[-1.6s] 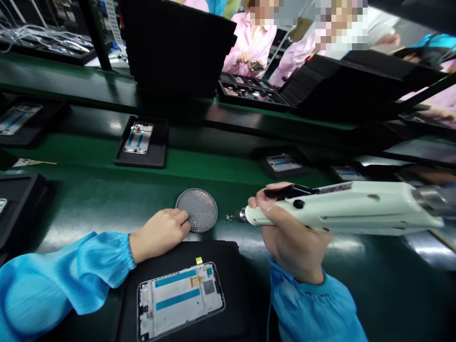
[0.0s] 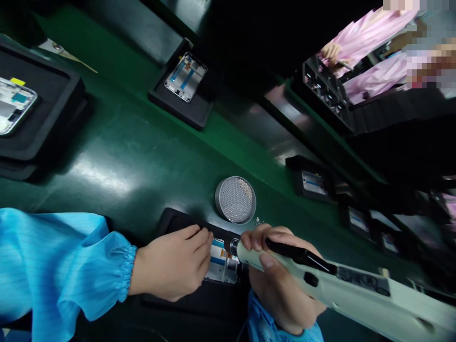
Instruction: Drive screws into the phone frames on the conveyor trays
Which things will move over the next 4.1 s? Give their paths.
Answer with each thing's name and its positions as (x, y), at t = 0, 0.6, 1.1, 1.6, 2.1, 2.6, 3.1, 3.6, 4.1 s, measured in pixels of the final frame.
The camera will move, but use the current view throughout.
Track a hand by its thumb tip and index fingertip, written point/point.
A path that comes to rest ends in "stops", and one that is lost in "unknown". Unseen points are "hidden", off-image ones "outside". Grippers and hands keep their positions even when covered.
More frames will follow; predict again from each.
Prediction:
white electric screwdriver: (342, 288) (329, 285) (336, 287) (330, 286) (370, 300) (412, 315) outside outside outside
left hand: (203, 280)/(211, 249) (202, 280)/(211, 251) (211, 283)/(217, 262) (220, 281)/(228, 260) (223, 282)/(229, 262) (217, 286)/(227, 266) (258, 260)/(250, 260) (284, 224)/(251, 218) (213, 276)/(215, 257)
right hand: (262, 253)/(275, 238) (257, 248)/(267, 244) (255, 251)/(277, 230) (292, 265)/(274, 233) unknown

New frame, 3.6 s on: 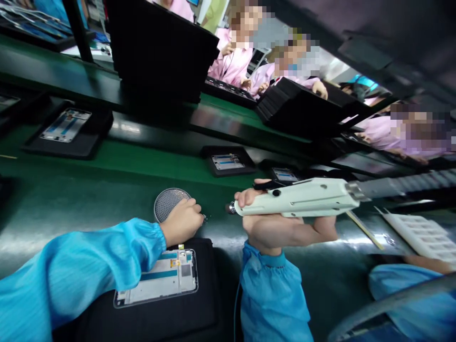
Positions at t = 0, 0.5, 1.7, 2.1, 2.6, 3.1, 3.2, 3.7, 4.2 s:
white electric screwdriver: (299, 199) (267, 196) (198, 194) (224, 193) (240, 208) (185, 241) (184, 239) (184, 243) (195, 246)
left hand: (205, 216)/(193, 223) (162, 296)/(165, 275) (160, 311)/(154, 303) (159, 314)/(152, 304) (161, 312)/(158, 299) (160, 304)/(169, 284) (160, 305)/(169, 285) (160, 305)/(168, 285) (162, 299)/(162, 268)
right hand: (319, 202)/(260, 184) (226, 192)/(234, 185) (173, 195)/(176, 190) (204, 195)/(205, 181) (232, 202)/(238, 188) (166, 241)/(163, 227) (165, 239)/(162, 226) (164, 241)/(161, 232) (159, 243)/(162, 237)

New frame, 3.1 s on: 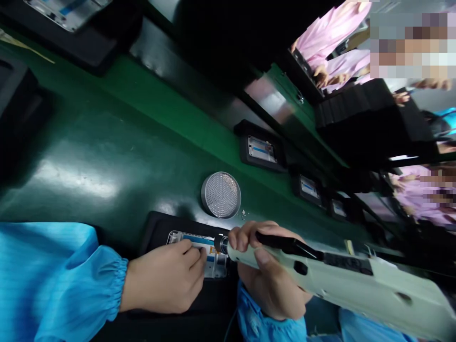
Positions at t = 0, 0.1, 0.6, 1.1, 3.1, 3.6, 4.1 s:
white electric screwdriver: (331, 277) (327, 273) (318, 274) (310, 272) hidden hidden hidden
phone frame with blue strips: (198, 254) (198, 254) (197, 254) (203, 265) hidden hidden outside
left hand: (198, 282)/(205, 265) (198, 283)/(205, 265) (199, 283)/(204, 266) (199, 277)/(201, 249) unknown
right hand: (259, 248)/(265, 232) (257, 245)/(263, 230) (249, 244)/(255, 236) (241, 242)/(248, 238) unknown

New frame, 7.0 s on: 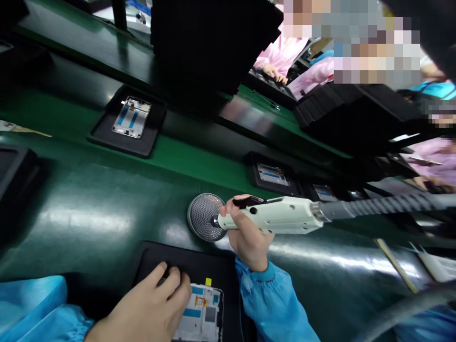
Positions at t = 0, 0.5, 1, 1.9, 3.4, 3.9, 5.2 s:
white electric screwdriver: (271, 216) (274, 218) (397, 309) (288, 278) outside hidden outside
phone frame with blue strips: (182, 312) (190, 302) (186, 294) (184, 293) (228, 330) (225, 336) outside
left hand: (186, 313)/(188, 292) (195, 328)/(202, 286) (190, 310)/(192, 270) (192, 314)/(190, 277) outside/(232, 330) outside/(237, 341) outside/(252, 336)
right hand: (232, 207)/(239, 200) (236, 209)/(242, 200) (348, 283)/(365, 259) (232, 259)/(235, 248) (432, 299)/(444, 284) (453, 319)/outside (422, 300)/(453, 298)

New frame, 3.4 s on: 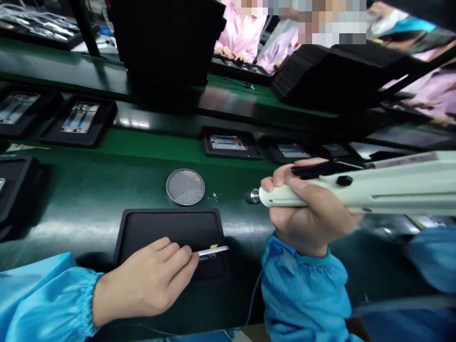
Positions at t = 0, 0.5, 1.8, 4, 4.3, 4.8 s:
white electric screwdriver: (370, 188) (400, 194) (404, 187) (289, 163) (225, 163) (217, 166)
phone frame with blue strips: (192, 255) (194, 263) (200, 266) hidden hidden hidden
left hand: (182, 268)/(197, 256) (187, 278)/(201, 263) (196, 278)/(218, 262) (155, 279)/(158, 279) (174, 269)/(177, 239) (175, 273)/(179, 242)
right hand: (294, 177)/(303, 166) (298, 182)/(314, 174) (289, 180)/(303, 171) (247, 163)/(260, 156) (196, 168)/(203, 161) (191, 170)/(196, 165)

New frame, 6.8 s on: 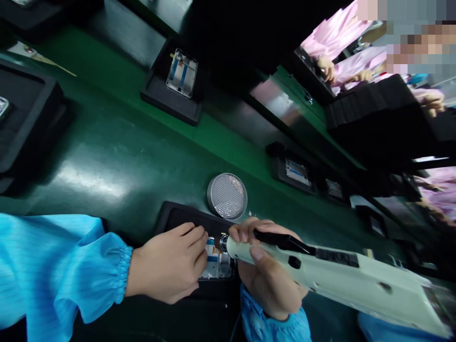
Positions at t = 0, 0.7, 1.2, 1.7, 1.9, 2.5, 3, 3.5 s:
white electric screwdriver: (328, 276) (319, 279) outside outside outside outside outside outside
left hand: (202, 282)/(205, 250) (201, 282)/(204, 249) outside/(226, 320) outside/(231, 319) (216, 336)/(233, 314) (211, 330)/(236, 317) (213, 329)/(241, 315) outside/(236, 319)
right hand: (254, 245)/(265, 230) (240, 246)/(248, 238) (404, 243)/(420, 238) (442, 264)/outside (441, 264)/outside (423, 256)/outside (404, 244)/(449, 256) (402, 245)/(434, 250)

